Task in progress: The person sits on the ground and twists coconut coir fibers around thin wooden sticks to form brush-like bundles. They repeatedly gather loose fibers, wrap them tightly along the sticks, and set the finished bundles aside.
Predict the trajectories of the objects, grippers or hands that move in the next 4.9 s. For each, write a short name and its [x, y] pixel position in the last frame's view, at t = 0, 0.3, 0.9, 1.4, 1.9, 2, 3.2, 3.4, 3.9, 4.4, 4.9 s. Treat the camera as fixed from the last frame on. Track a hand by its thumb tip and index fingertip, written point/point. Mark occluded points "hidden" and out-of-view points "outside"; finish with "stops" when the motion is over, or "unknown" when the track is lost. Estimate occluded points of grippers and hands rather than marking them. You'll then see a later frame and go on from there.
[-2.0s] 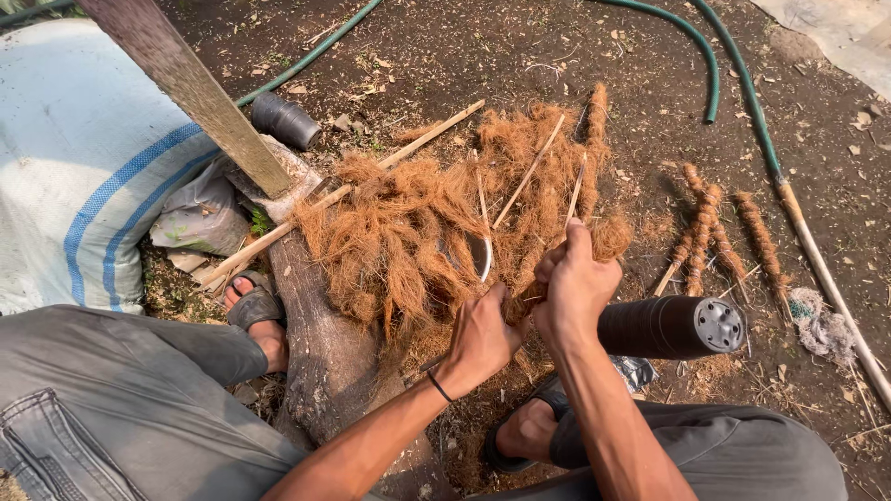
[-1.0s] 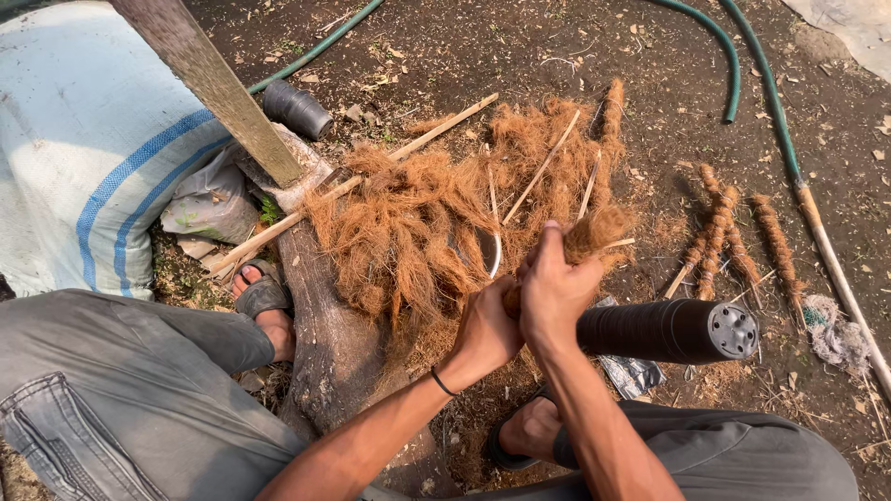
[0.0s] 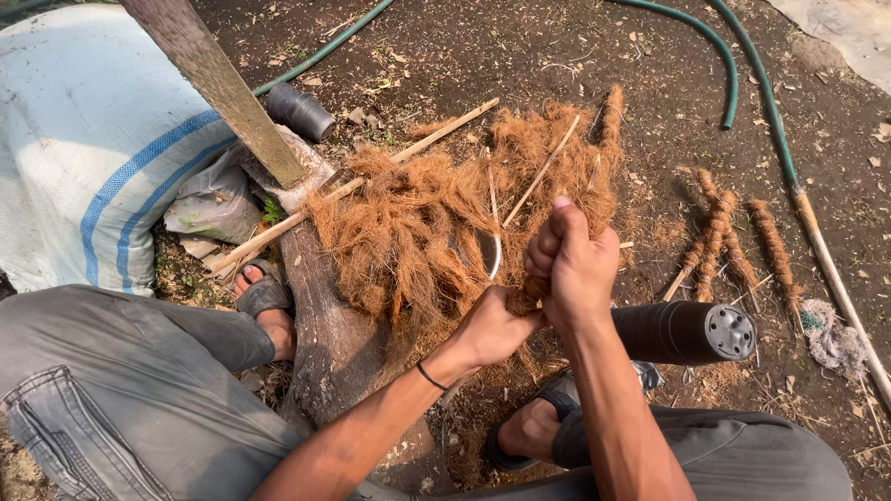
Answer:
coir-wrapped wooden stick: [554, 262] [552, 269] [566, 265] [562, 293] [551, 266] [541, 277] [543, 270] [539, 270] [541, 268] [544, 284] [537, 267]
left hand: [542, 320]/[538, 321] [510, 314]/[506, 289] [544, 327]/[548, 308] [545, 367]/[522, 373] [528, 310]/[520, 314] [537, 319]/[513, 329] [527, 309]/[516, 315] [538, 342]/[507, 347] [532, 324]/[520, 332] [522, 363]/[494, 358] [523, 322]/[511, 326]
right hand: [562, 201]/[567, 244] [579, 204]/[563, 245] [586, 196]/[583, 225] [605, 221]/[580, 248] [566, 204]/[570, 229] [569, 202]/[554, 212] [555, 202]/[559, 228] [584, 211]/[544, 233] [536, 220]/[549, 252] [556, 239]/[559, 267] [530, 220]/[542, 252]

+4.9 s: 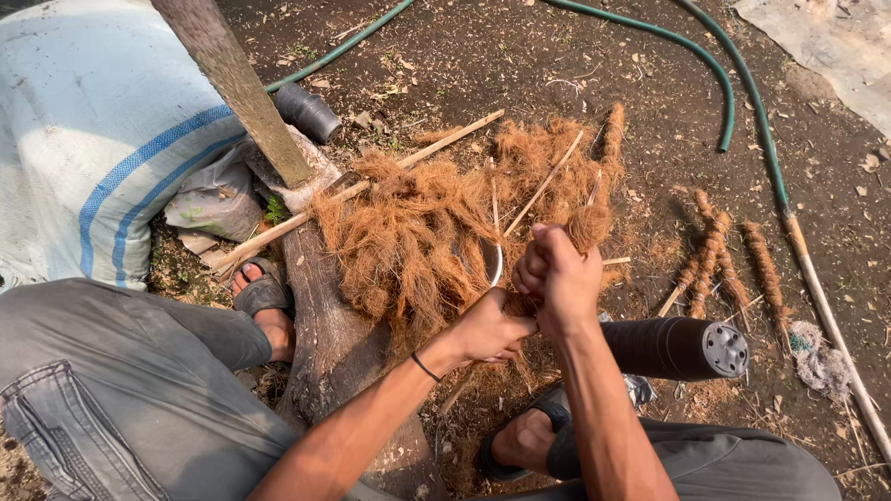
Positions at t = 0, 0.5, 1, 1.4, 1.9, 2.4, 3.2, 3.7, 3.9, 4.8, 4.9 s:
coir-wrapped wooden stick: [546, 274] [536, 279] [556, 304] [563, 279] [549, 305] [545, 271] [516, 236] [495, 217] [487, 221] [401, 165] [452, 186]
left hand: [528, 328]/[517, 332] [537, 345]/[503, 346] [548, 359]/[528, 364] [544, 337]/[514, 346] [534, 370]/[505, 365] [527, 319]/[514, 327] [508, 281]/[499, 280] [501, 267]/[491, 284] [501, 268]/[484, 285] [431, 219]/[415, 236] [459, 234]/[448, 251]
right hand: [543, 229]/[554, 259] [624, 230]/[557, 207] [597, 219]/[608, 262] [633, 189]/[590, 215] [570, 257]/[576, 286] [555, 222]/[549, 231] [551, 266]/[544, 251] [539, 284]/[532, 278] [544, 282]/[540, 279] [643, 242]/[662, 206] [609, 241]/[625, 201]

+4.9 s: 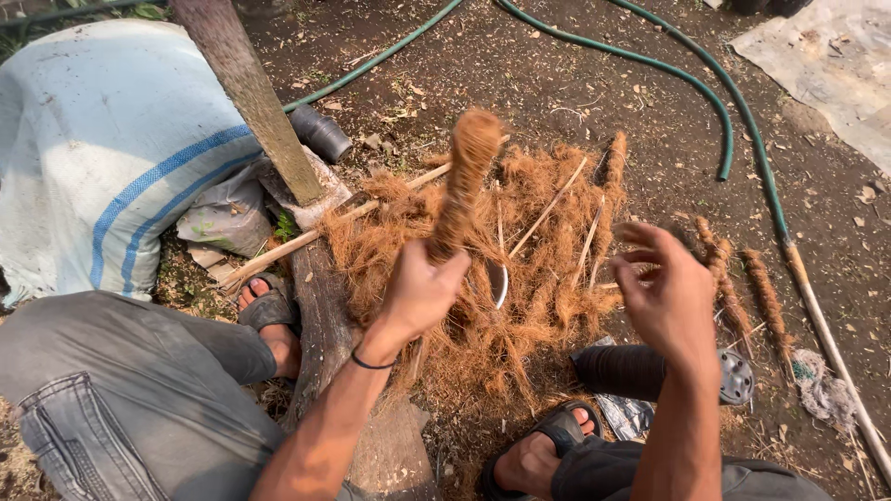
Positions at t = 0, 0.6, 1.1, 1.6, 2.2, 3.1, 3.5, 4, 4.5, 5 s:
coir-wrapped wooden stick: [457, 209] [497, 236] [471, 235] [486, 249] [500, 254] [513, 272] [567, 330] [569, 306] [422, 227] [428, 213]
left hand: [463, 256]/[452, 272] [485, 279]/[469, 266] [437, 261]/[424, 256] [463, 276]/[439, 263] [452, 276]/[448, 256] [492, 322]/[481, 326] [550, 389]/[522, 382] [543, 341]/[530, 339] [455, 244]/[441, 266] [463, 240]/[454, 254]
right hand: [611, 265]/[626, 225] [493, 293]/[493, 288] [478, 296]/[478, 280] [476, 298]/[469, 298] [489, 307]/[468, 313] [553, 321]/[541, 253] [612, 250]/[617, 291] [625, 232]/[623, 264] [498, 315]/[463, 325] [465, 358]/[465, 358]

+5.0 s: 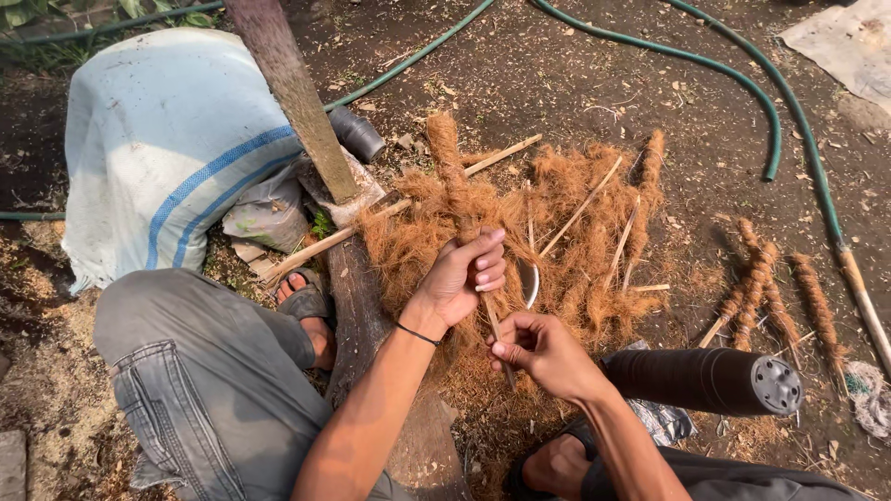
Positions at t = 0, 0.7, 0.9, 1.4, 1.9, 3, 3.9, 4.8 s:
coir-wrapped wooden stick: [461, 206] [582, 179] [599, 176] [621, 170] [632, 168] [636, 165] [711, 171] [715, 181]
tuft of loose coir fibers: hidden hidden hidden hidden [481, 276] [523, 268] [549, 288] [559, 269]
left hand: [494, 232]/[486, 246] [493, 199]/[487, 179] [586, 208]/[604, 191] [515, 250]/[529, 233] [455, 286]/[472, 283] [489, 224]/[492, 212] [516, 279]/[537, 251] [563, 290]/[572, 273]
right hand: [493, 348]/[493, 349] [558, 305]/[555, 301] [577, 304]/[562, 296] [586, 296]/[580, 290] [592, 289]/[590, 286] [563, 289]/[565, 279] [602, 278]/[605, 268] [601, 276]/[607, 271]

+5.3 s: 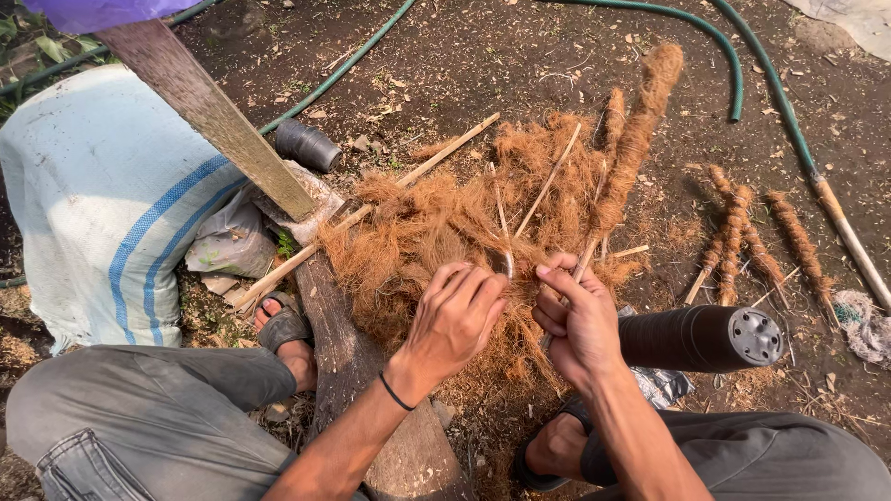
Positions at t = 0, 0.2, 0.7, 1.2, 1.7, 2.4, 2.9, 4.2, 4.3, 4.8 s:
coir-wrapped wooden stick: [626, 160] [653, 168] [546, 147] [586, 130] [566, 139] [427, 200] [395, 230] [418, 215] [417, 212] [426, 208]
tuft of loose coir fibers: [512, 281] [499, 286] [489, 307] [498, 299] [507, 305] [453, 336] [429, 339] [451, 326] [451, 326] [464, 315]
left hand: [503, 299]/[503, 279] [493, 291]/[493, 270] [465, 274]/[488, 254] [477, 279]/[487, 269] [494, 301]/[498, 283] [452, 261]/[468, 248] [468, 303]/[469, 307] [480, 293]/[472, 282] [479, 292]/[474, 283] [475, 286]/[477, 293]
right hand: [546, 268]/[551, 270] [562, 264]/[572, 263] [524, 293]/[520, 254] [544, 276]/[546, 260] [545, 268]/[546, 260] [511, 289]/[499, 308] [496, 303]/[486, 325] [505, 297]/[490, 284] [499, 297]/[502, 274] [503, 284]/[498, 289]

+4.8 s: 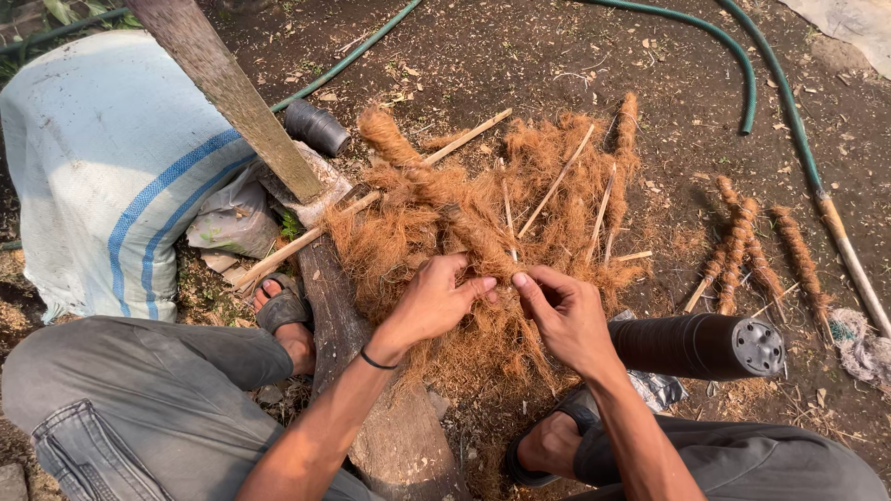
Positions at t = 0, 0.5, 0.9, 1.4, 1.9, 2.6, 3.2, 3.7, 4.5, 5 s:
coir-wrapped wooden stick: [445, 199] [487, 172] [444, 194] [466, 185] [462, 185] [460, 191] [468, 181] [453, 174] [435, 180] [445, 171]
tuft of loose coir fibers: [476, 309] [494, 287] [482, 291] [488, 286] [488, 281] [481, 288] [487, 275] [473, 278] [473, 266] [462, 268]
left hand: [489, 281]/[490, 288] [494, 282]/[497, 262] [497, 282]/[497, 277] [484, 283]/[489, 273] [498, 280]/[491, 270] [488, 277]/[495, 270] [487, 284]/[479, 266] [476, 274]/[473, 252] [483, 271]/[473, 274] [473, 275]/[489, 258]
right hand: [520, 281]/[513, 286] [535, 266]/[533, 266] [516, 284]/[512, 285] [520, 279]/[511, 315] [506, 276]/[498, 291] [508, 287]/[493, 323] [496, 286]/[499, 311] [497, 294]/[481, 315] [481, 297]/[480, 288] [475, 315]/[478, 319]

